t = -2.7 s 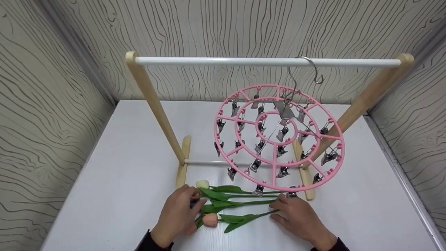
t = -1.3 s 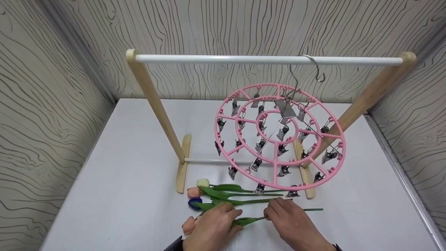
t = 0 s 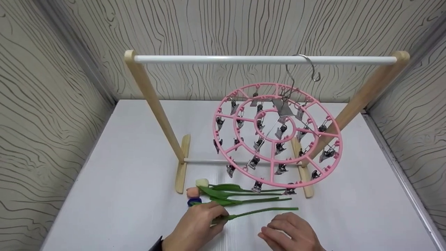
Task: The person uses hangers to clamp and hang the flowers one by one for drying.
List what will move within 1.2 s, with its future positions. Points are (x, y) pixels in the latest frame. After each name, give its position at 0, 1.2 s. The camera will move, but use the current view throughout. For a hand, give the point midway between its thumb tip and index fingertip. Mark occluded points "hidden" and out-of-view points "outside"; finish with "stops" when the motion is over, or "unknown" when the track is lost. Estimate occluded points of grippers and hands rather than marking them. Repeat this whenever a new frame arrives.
peach pink tulip: (229, 218) (235, 197)
left hand: (233, 226) (242, 208)
right hand: (263, 238) (259, 190)

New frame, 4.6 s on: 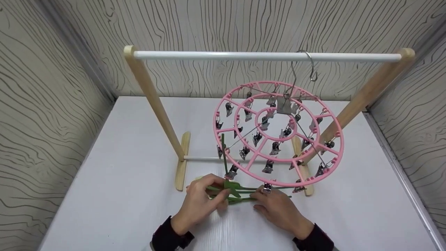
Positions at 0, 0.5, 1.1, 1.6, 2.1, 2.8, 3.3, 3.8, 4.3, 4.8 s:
peach pink tulip: (228, 185) (221, 181) (214, 173) (214, 168) (216, 167) (224, 168) stops
blue tulip: (236, 200) (235, 203) (239, 201) (257, 202) (250, 212) (249, 214) (249, 214) (249, 215) (241, 210) (227, 208)
left hand: (235, 194) (229, 189) (222, 183) (220, 179) (223, 177) (234, 201) (249, 220) (247, 220) (236, 215) (226, 216)
right hand: (257, 209) (261, 210) (276, 208) (292, 211) (290, 217) (289, 219) (283, 220) (280, 220) (276, 226) (270, 225)

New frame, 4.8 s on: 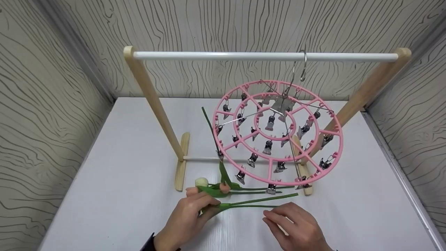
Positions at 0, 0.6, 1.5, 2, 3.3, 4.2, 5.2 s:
blue tulip: (225, 206) (223, 196) (227, 183) (228, 184) (233, 185) (235, 184) (231, 183)
left hand: (225, 215) (225, 206) (233, 195) (235, 195) (239, 196) (241, 196) (236, 194)
right hand: (268, 224) (254, 200) (241, 177) (244, 178) (246, 179) (245, 178) (246, 185)

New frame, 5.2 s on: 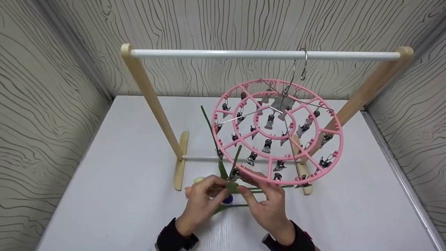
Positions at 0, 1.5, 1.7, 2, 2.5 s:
left hand: (235, 193) (232, 192) (231, 192) (225, 194) (219, 195)
right hand: (246, 184) (311, 182) (310, 184) (301, 189) (282, 189)

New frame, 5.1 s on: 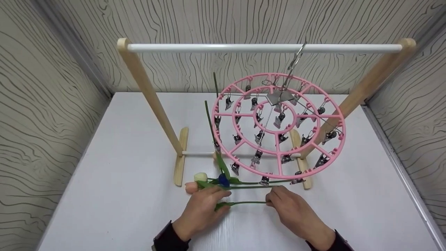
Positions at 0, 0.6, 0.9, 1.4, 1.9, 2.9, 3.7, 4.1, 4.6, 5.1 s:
peach pink tulip: (225, 204) (226, 203) (220, 202) (217, 193) (224, 190) (228, 186) (230, 185) (230, 185) (229, 185) (222, 182)
left hand: (235, 207) (232, 210) (225, 209) (224, 202) (229, 193) (233, 190) (237, 189) (237, 188) (235, 185) (227, 184)
right hand: (272, 208) (274, 211) (282, 209) (254, 196) (242, 174) (241, 174) (240, 175) (240, 175) (240, 175) (240, 197)

